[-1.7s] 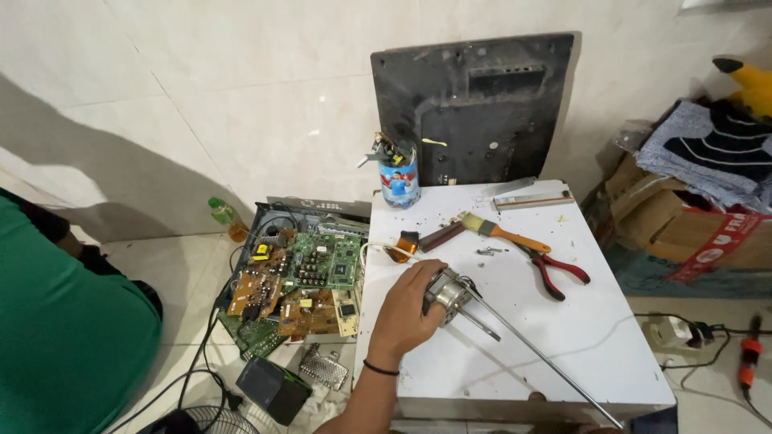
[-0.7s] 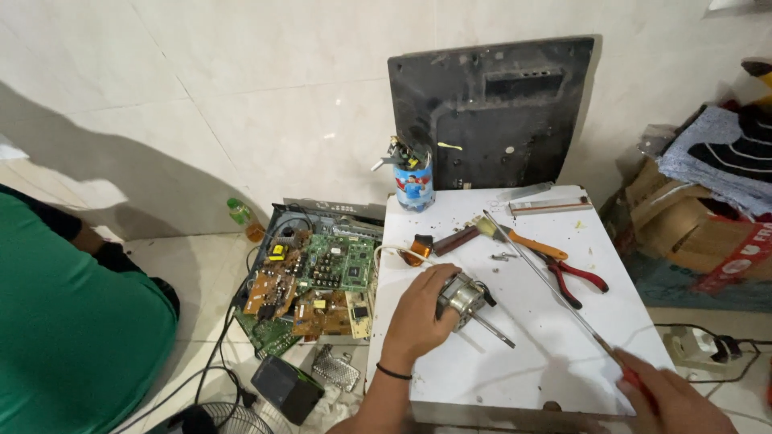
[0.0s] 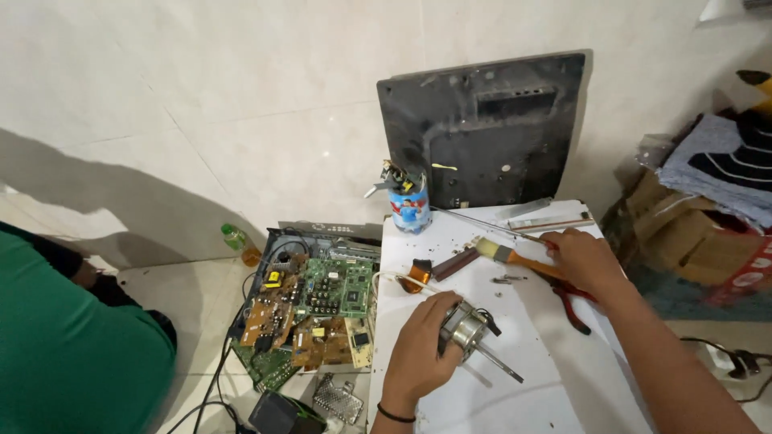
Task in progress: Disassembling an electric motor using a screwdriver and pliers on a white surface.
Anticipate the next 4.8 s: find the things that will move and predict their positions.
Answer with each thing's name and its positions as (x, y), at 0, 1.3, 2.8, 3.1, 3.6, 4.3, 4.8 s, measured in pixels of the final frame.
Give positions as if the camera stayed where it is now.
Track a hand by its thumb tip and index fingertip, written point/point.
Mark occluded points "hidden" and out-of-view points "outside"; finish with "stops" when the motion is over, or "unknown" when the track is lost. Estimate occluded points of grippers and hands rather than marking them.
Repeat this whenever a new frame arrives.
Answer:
left hand: (455, 346)/(460, 301) (461, 281)/(463, 277) (460, 269)/(467, 270) (468, 276)/(474, 283) (467, 274)/(472, 286) (465, 354)/(468, 301) (456, 363)/(465, 307)
right hand: (555, 249)/(547, 238) (511, 283)/(524, 278) (455, 364)/(483, 302) (451, 359)/(480, 312) (456, 356)/(481, 310) (461, 362)/(480, 300) (473, 369)/(479, 305)

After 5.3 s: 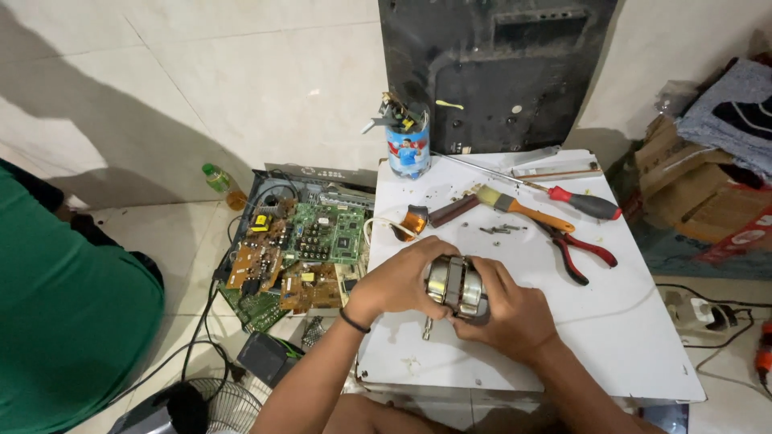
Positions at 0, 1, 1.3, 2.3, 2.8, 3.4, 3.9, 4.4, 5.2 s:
electric motor body with shaft: (449, 283) (457, 281) (423, 261) (434, 264) stops
round metal motor end cap: (472, 292) (540, 298) (579, 293) (510, 214) (394, 173) (408, 166) (443, 187) (459, 209) (464, 212)
folded brown sandpaper: (454, 210) (454, 210) (454, 210) (454, 210) (448, 208) (476, 188) (489, 195) (477, 205) (476, 212)
left hand: (441, 317)/(454, 258) (454, 318)/(459, 252) (428, 293)/(424, 237) (476, 260)/(438, 188) (404, 150)/(378, 154) (370, 159)/(389, 150) (421, 173)/(435, 157) (448, 171)/(455, 174) (463, 175)/(454, 185)
right hand: (458, 320)/(474, 256) (528, 334)/(540, 261) (558, 326)/(586, 254) (497, 258)/(514, 179) (463, 206)/(454, 187) (482, 202)/(480, 181) (489, 201)/(492, 187) (475, 211)/(483, 201) (476, 228)/(479, 219)

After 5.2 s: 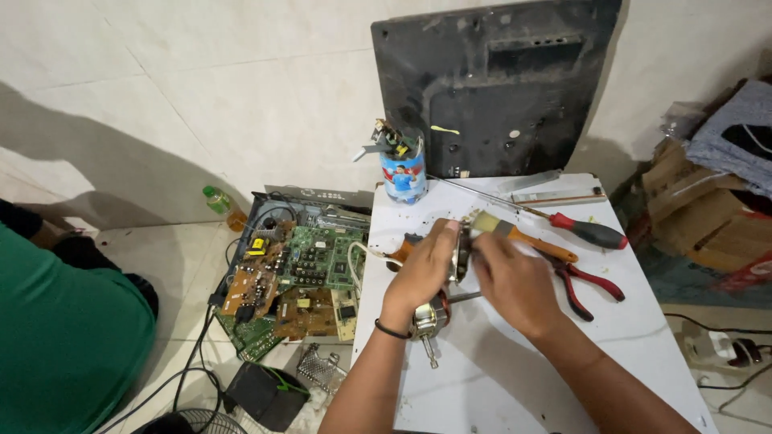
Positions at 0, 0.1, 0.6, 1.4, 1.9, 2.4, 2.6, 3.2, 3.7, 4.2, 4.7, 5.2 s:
electric motor body with shaft: (431, 315) (431, 315) (431, 315) (424, 277) (405, 243) stops
round metal motor end cap: (460, 252) (459, 252) (456, 247) (443, 323) (421, 260) (472, 235) (460, 235) (479, 245) (479, 249) (478, 249) (465, 239) (464, 236)
folded brown sandpaper: (475, 245) (479, 261) (523, 218) (530, 221) (542, 216) (516, 223) (500, 233) (490, 244) (491, 249) (496, 247) (519, 230) (513, 229)
left hand: (456, 215)/(451, 219) (455, 215)/(450, 219) (440, 222)/(455, 210) (447, 310)/(461, 305) (427, 223)/(411, 228) (446, 207)/(459, 209) (438, 212)/(457, 200) (464, 216)/(471, 216) (467, 218)/(467, 217) (468, 216)/(469, 215) (442, 207)/(456, 216) (465, 217)/(460, 205)
right hand: (475, 263)/(478, 254) (477, 264)/(480, 255) (520, 221)/(521, 224) (523, 224)/(525, 220) (540, 213)/(529, 218) (513, 226)/(518, 217) (497, 239)/(501, 232) (497, 257)/(498, 241) (495, 256)/(498, 244) (494, 257)/(500, 243) (514, 221)/(512, 231) (517, 218)/(509, 232)

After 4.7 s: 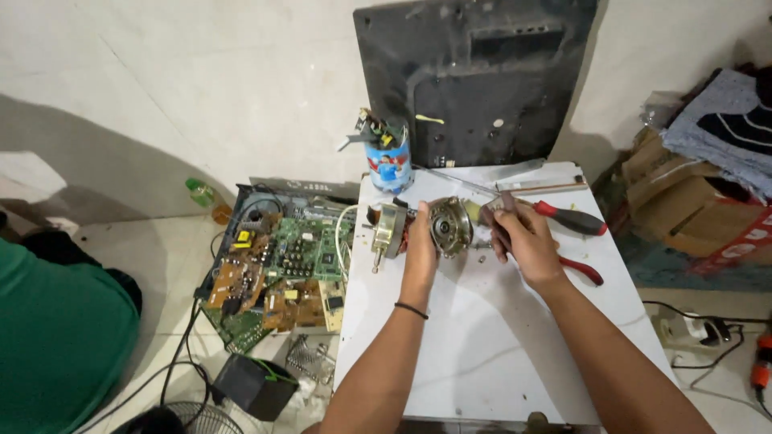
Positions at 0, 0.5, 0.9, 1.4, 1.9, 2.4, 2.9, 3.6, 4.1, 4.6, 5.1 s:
round metal motor end cap: (449, 225) (447, 222) (445, 226) (446, 227) (447, 226) (451, 228) (454, 229) (456, 231) (459, 235) (459, 237) (452, 231)
folded brown sandpaper: (502, 216) (496, 215) (503, 223) (500, 211) (498, 215) (473, 219) (471, 242) (477, 246) (474, 248) (479, 246) (506, 208)
left hand: (426, 193)/(441, 204) (448, 203)/(443, 192) (442, 201)/(440, 193) (424, 197)/(442, 193) (421, 197)/(444, 187) (426, 199)/(444, 195) (433, 206)/(459, 203) (441, 212)/(460, 199) (444, 212)/(462, 199) (446, 210)/(465, 198) (432, 194)/(446, 200)
right hand: (497, 207)/(495, 217) (500, 204)/(492, 218) (521, 187)/(493, 222) (488, 211)/(490, 207) (482, 212)/(489, 205) (467, 226)/(470, 210) (465, 244)/(469, 247) (463, 249)/(473, 261) (462, 251)/(466, 255) (464, 244)/(471, 258) (516, 195)/(509, 204)

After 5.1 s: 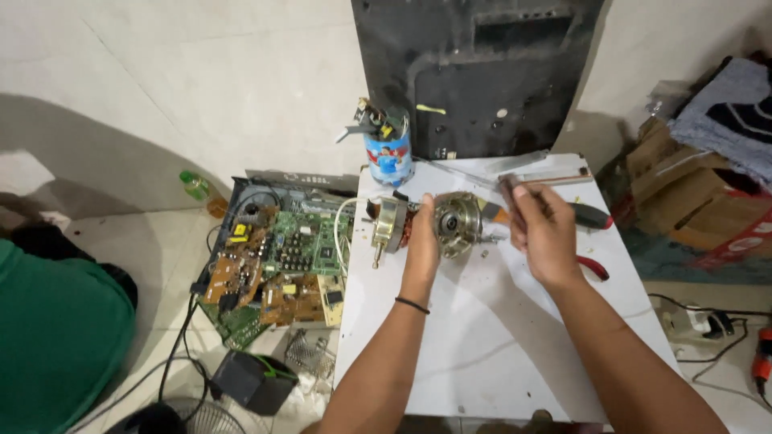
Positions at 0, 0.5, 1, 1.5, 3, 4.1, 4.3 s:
round metal motor end cap: (455, 223) (521, 281) (459, 216) (446, 211) (449, 206) (443, 201) (450, 208)
folded brown sandpaper: (511, 199) (562, 179) (509, 197) (501, 215) (501, 199) (464, 199) (471, 203)
left hand: (435, 184)/(449, 191) (538, 305)/(534, 267) (433, 190)/(448, 199) (413, 171)/(422, 188) (448, 200)/(442, 172) (418, 180)/(428, 159) (426, 184)/(443, 165)
right hand: (523, 186)/(514, 194) (572, 170)/(562, 174) (518, 190)/(511, 179) (503, 194)/(482, 197) (518, 195)/(502, 175) (475, 218)/(465, 190) (473, 214)/(456, 190)

